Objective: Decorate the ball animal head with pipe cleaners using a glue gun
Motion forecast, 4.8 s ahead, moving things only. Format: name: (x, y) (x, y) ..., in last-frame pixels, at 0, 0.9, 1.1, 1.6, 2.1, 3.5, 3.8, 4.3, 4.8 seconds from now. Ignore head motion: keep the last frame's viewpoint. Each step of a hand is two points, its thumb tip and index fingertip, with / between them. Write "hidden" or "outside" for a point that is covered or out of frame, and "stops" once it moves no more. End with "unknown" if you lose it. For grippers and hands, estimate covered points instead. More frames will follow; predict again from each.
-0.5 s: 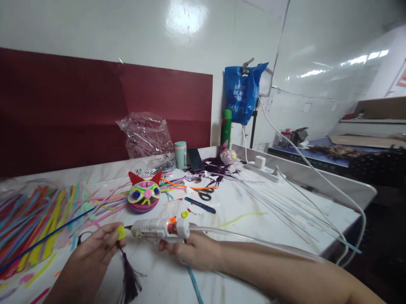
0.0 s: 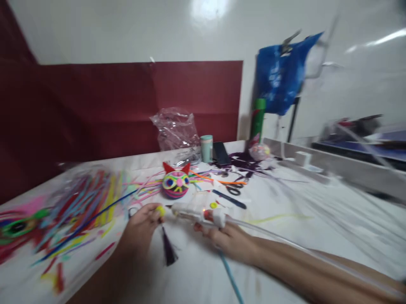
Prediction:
white hot glue gun: (200, 216) (200, 225) stops
purple tassel with yellow pipe cleaner coil: (166, 237) (160, 242) stops
right hand: (203, 228)/(196, 231) (200, 237)/(194, 238) (201, 237)/(192, 235) (202, 236)/(196, 237) (202, 236)/(195, 237) (204, 237)/(198, 241) (202, 238)/(198, 242) (204, 239)/(200, 243) (203, 239)/(200, 245)

